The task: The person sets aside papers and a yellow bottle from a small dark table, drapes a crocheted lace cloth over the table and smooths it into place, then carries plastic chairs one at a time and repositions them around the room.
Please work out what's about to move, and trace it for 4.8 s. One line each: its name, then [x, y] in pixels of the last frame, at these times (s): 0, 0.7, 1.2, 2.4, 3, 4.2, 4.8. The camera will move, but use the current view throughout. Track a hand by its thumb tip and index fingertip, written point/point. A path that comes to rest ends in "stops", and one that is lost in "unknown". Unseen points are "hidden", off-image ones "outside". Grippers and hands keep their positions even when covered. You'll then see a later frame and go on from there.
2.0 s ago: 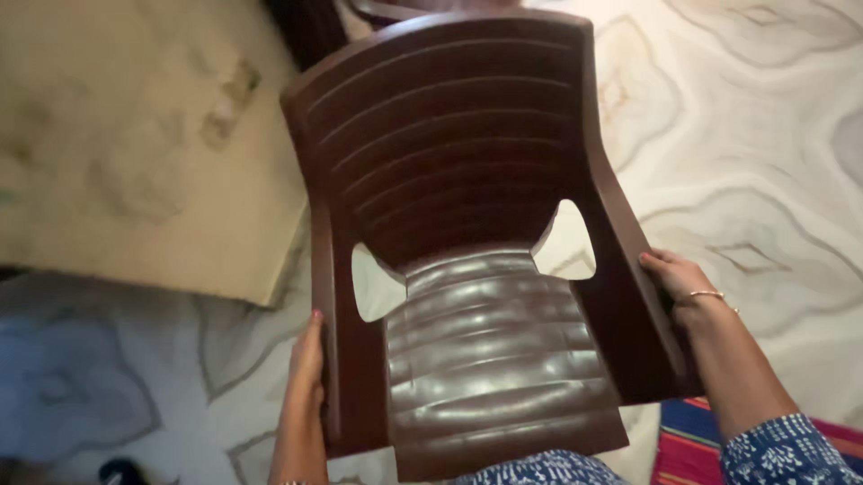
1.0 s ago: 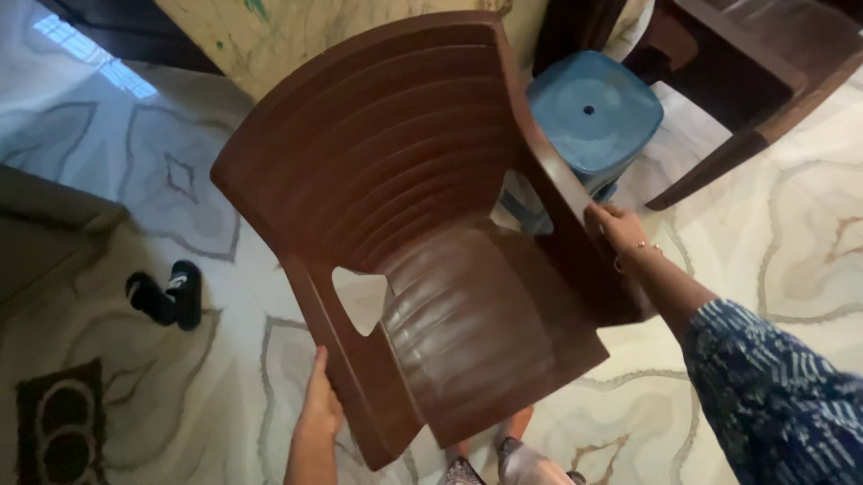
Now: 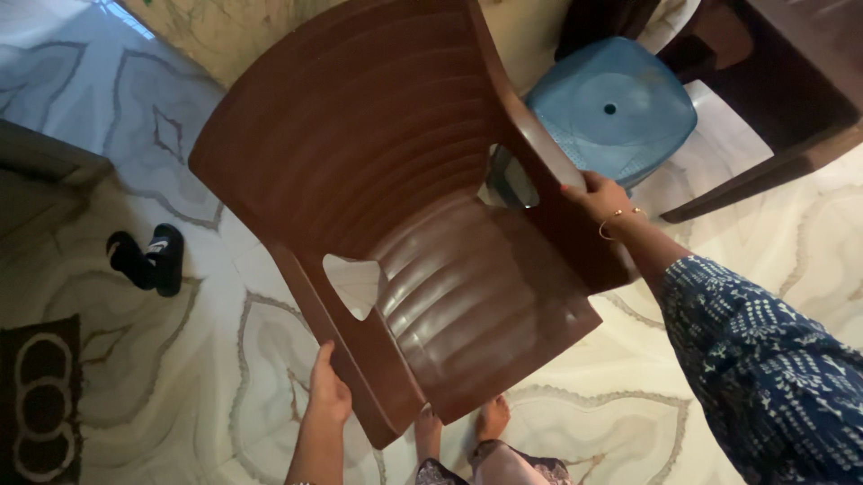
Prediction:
left hand: [332, 342]/[350, 337] [366, 330]/[310, 314] [340, 374]/[271, 345] outside outside outside outside
right hand: [564, 188]/[578, 176] [492, 266]/[499, 217] [440, 358]/[450, 302] outside outside outside outside

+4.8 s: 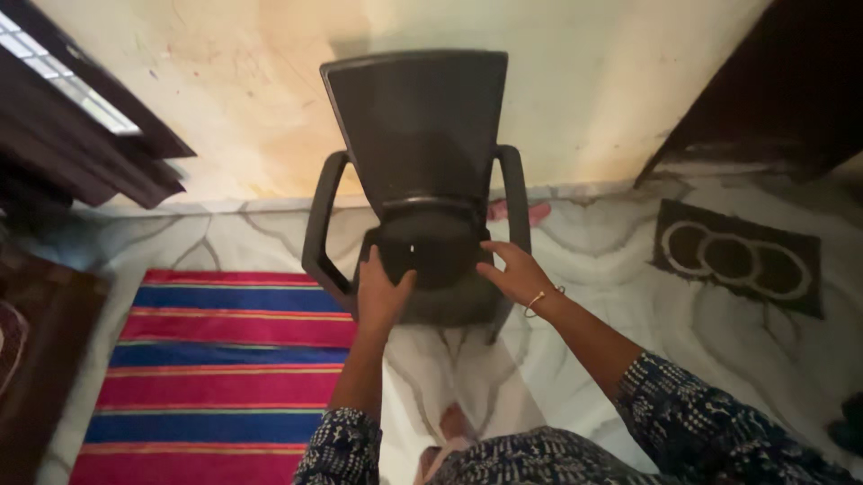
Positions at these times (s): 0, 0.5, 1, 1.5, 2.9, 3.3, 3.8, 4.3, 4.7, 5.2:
black mesh-back plastic armchair: [425, 202] [425, 202] [425, 202] [425, 202] [415, 207] [380, 225] [301, 361] outside outside outside
left hand: [413, 273]/[370, 245] [385, 245]/[368, 227] [367, 252]/[339, 239] [353, 239]/[316, 224] [305, 262]/[300, 278] [271, 343]/[287, 367] outside outside unknown
right hand: [479, 268]/[483, 243] [468, 229]/[472, 211] [492, 237]/[499, 221] [497, 243]/[504, 217] [524, 206]/[536, 213] [489, 158]/[498, 167] [385, 220]/[398, 215] [231, 442]/[247, 428] outside outside

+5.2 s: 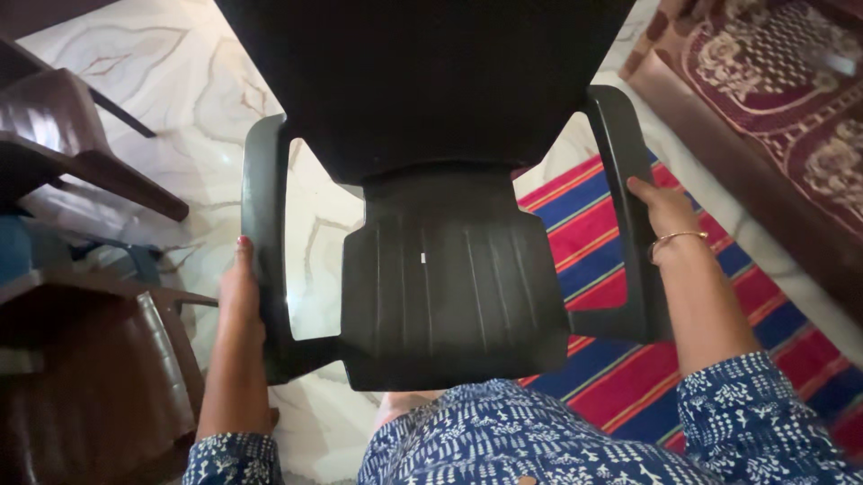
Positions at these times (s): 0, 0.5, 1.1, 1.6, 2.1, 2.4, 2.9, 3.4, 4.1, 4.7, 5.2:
black mesh-back plastic armchair: [438, 168] [409, 120] [429, 67] [473, 26] outside outside outside outside outside outside outside
left hand: [243, 241]/[265, 265] [236, 173]/[254, 200] [260, 108]/[278, 137] [306, 67]/[319, 101] [344, 5]/[349, 42] outside/[355, 10] outside outside outside outside outside
right hand: [629, 183]/[626, 193] [584, 134]/[584, 147] [602, 96]/[600, 110] [636, 51]/[635, 69] [659, 23]/[661, 53] [656, 4]/[656, 35] outside/[655, 2] outside outside outside outside

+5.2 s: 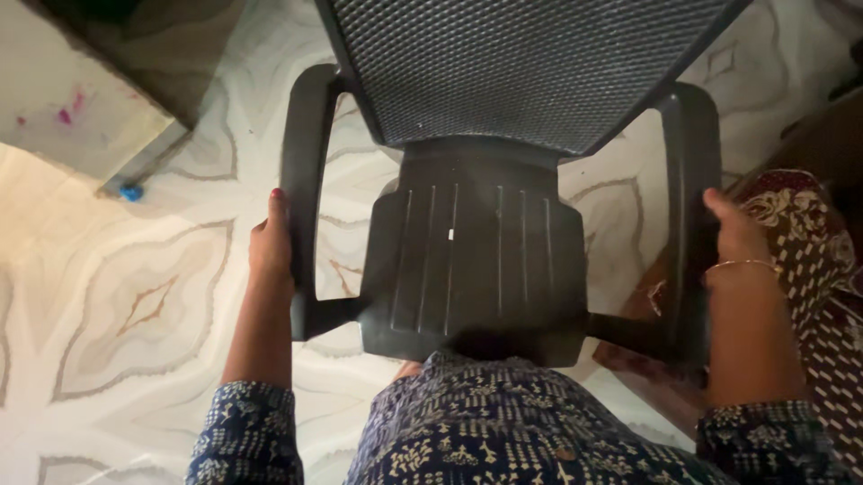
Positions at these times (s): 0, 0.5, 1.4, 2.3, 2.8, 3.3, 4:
black mesh-back plastic armchair: [481, 143] [541, 59] outside [504, 10] [493, 11] outside outside
left hand: [276, 191]/[291, 216] [358, 89]/[359, 124] [428, 32]/[421, 69] [448, 78]/[455, 109] [454, 85]/[460, 105] [471, 83]/[462, 96] [489, 25]/[458, 14]
right hand: [709, 189]/[694, 200] [761, 105]/[748, 135] outside outside outside outside outside

